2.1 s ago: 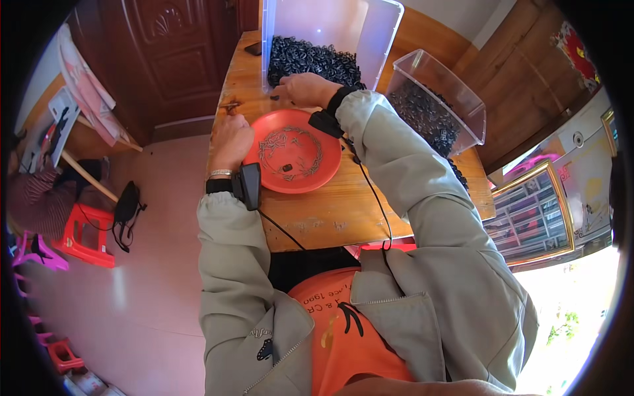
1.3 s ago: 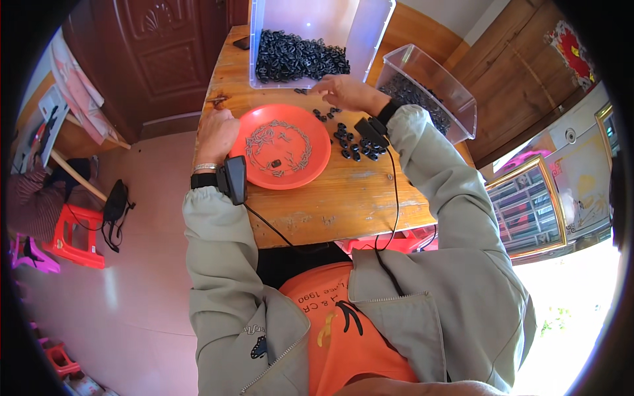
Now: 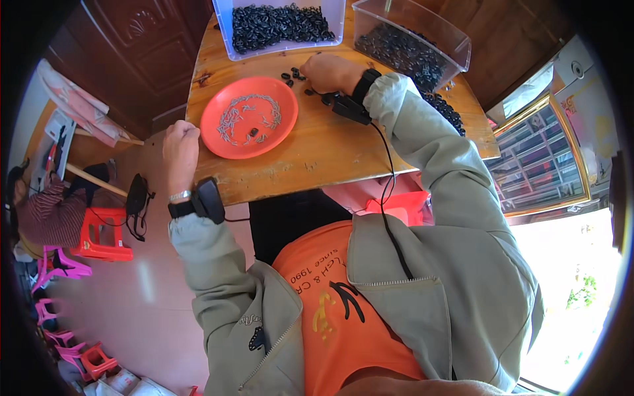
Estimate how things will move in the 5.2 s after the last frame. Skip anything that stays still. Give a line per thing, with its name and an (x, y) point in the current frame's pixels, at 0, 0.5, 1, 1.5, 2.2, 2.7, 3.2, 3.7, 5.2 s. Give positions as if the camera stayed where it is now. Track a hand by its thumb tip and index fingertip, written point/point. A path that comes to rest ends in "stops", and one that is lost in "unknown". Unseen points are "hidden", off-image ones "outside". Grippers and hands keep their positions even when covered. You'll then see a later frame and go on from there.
small black plastic clip base: hidden (286, 88) (276, 142) (271, 155) (264, 159) (252, 163) (255, 164) (253, 163) (262, 171)
left hand: (195, 130)/(190, 134) (243, 154)/(252, 155) (273, 155)/(279, 153) (259, 157)/(272, 160) (262, 163)/(267, 164) (253, 166)/(258, 168) (255, 167)/(259, 171) (255, 166)/(259, 171) (263, 173)/(264, 178)
right hand: (315, 83)/(312, 79) (293, 89)/(290, 86) (283, 142)/(270, 137) (280, 155)/(274, 154) (276, 162)/(275, 160) (267, 112)/(264, 107) (263, 118)/(264, 111) (258, 108)/(258, 103) (271, 162)/(270, 166)

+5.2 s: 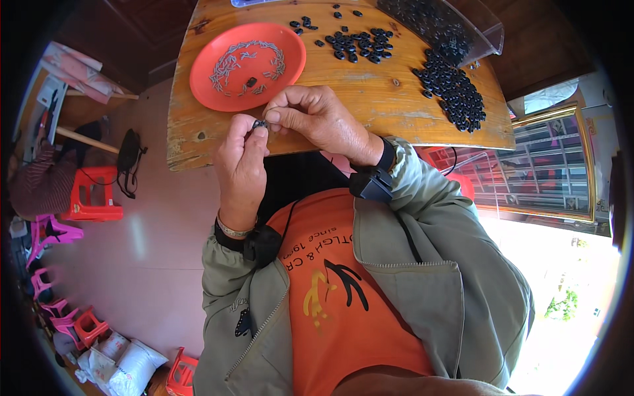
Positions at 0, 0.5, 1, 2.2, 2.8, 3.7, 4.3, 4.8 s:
small black plastic clip base: (260, 125) (262, 125) (259, 126) (266, 132) (247, 132) (254, 134) (269, 129) (267, 129)
black oval plastic cap: hidden hidden hidden hidden hidden hidden (299, 100) (284, 123)
tiny metal spring: (263, 121) (265, 121) (263, 123) (269, 128) (251, 127) (258, 129) (273, 123) (270, 122)
left hand: (260, 127)/(261, 134) (263, 129)/(267, 135) (260, 130)/(262, 137) (267, 136)/(264, 142) (247, 135)/(254, 139) (254, 136)/(260, 142) (263, 130)/(273, 136) (257, 130)/(272, 135)
right hand: (271, 115)/(269, 120) (272, 114)/(269, 122) (270, 120)/(267, 126) (277, 128)/(279, 122) (338, 55)/(336, 47) (344, 59)/(341, 50) (310, 102)/(298, 91) (293, 126)/(281, 116)

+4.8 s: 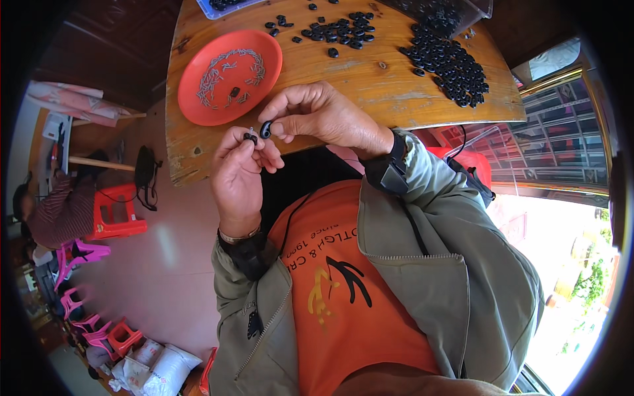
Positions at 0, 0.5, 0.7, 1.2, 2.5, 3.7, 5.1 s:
left hand: (240, 141)/(256, 143) (246, 143)/(260, 146) (244, 144)/(259, 145) (249, 144)/(261, 145) (256, 145)/(260, 153) (259, 146)/(260, 154) (254, 144)/(262, 154)
right hand: (275, 130)/(262, 123) (274, 134)/(258, 126) (274, 134)/(258, 127) (265, 127)/(250, 119) (270, 127)/(258, 119) (269, 136)/(258, 129) (266, 138)/(256, 132)

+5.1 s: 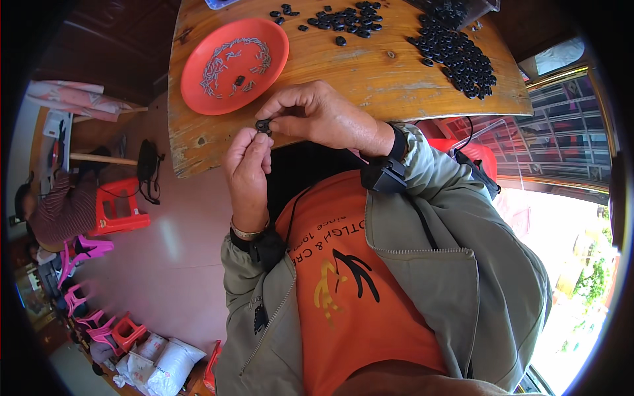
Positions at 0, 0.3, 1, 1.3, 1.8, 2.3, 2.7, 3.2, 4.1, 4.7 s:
small black plastic clip base: (263, 130) (258, 128) (257, 128) (257, 128) (256, 126) (264, 132) (261, 136) (260, 135) (260, 140) (274, 147)
black oval plastic cap: (263, 124) (259, 123) (259, 124) (258, 123) (257, 122) (266, 128) (262, 133) (260, 132) (260, 137) (274, 145)
left hand: (261, 133)/(269, 144) (256, 132)/(266, 140) (253, 131)/(266, 138) (255, 132)/(267, 138) (253, 131)/(265, 137) (253, 134)/(268, 141) (257, 137)/(271, 142) (255, 141)/(267, 146) (255, 145)/(264, 158) (265, 153)/(272, 169)
right hand: (273, 126)/(262, 121) (271, 128)/(260, 119) (269, 133)/(256, 121) (268, 125)/(256, 119) (268, 124)/(256, 118) (276, 132)/(263, 124) (274, 138)/(262, 132) (272, 135)/(272, 137) (274, 140)/(271, 138) (285, 155)/(265, 142)

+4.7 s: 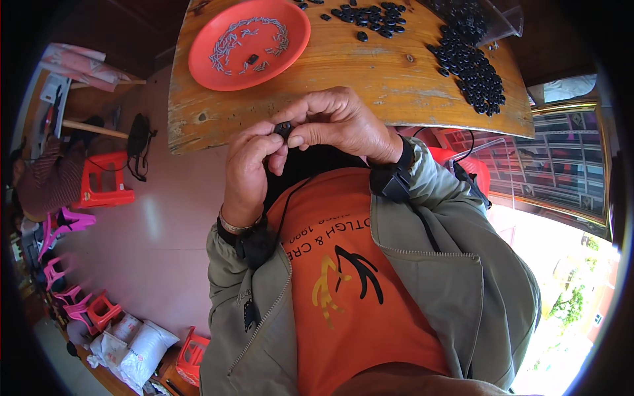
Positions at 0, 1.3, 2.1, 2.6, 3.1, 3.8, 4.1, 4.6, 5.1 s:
small black plastic clip base: hidden hidden hidden (301, 14) (264, 100) (264, 107) (258, 110) (255, 113) (252, 100)
left hand: (272, 136)/(277, 154) (279, 142)/(292, 158) (259, 143)/(275, 156) (263, 139)/(278, 149) (264, 106)/(276, 120) (264, 112)/(270, 122) (258, 113)/(261, 115) (255, 116)/(259, 115) (250, 104)/(257, 110)

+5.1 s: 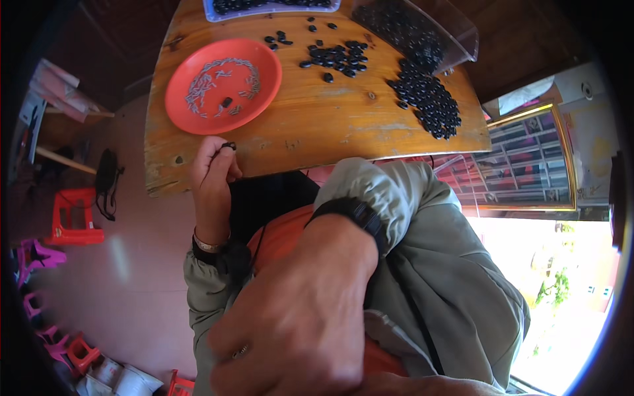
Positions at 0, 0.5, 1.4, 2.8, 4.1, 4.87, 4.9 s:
small black plastic clip base: (229, 147) (237, 147) (239, 148) (252, 155) (245, 166) (252, 166) (254, 165)
tiny metal spring: hidden hidden (228, 70) (253, 150) (249, 160) (257, 161) (258, 160)
left hand: (227, 150)/(234, 156) (234, 150)/(239, 156) (236, 152)/(241, 158) (248, 158)/(247, 167) (241, 168)/(245, 175) (248, 167)/(251, 175) (250, 167)/(252, 175)
right hand: outside/(275, 393) (237, 64)/(235, 57) (236, 74)/(231, 71) (257, 147)/(259, 150) (328, 51)/(327, 50) (315, 91)/(303, 83) (314, 93)/(302, 85)

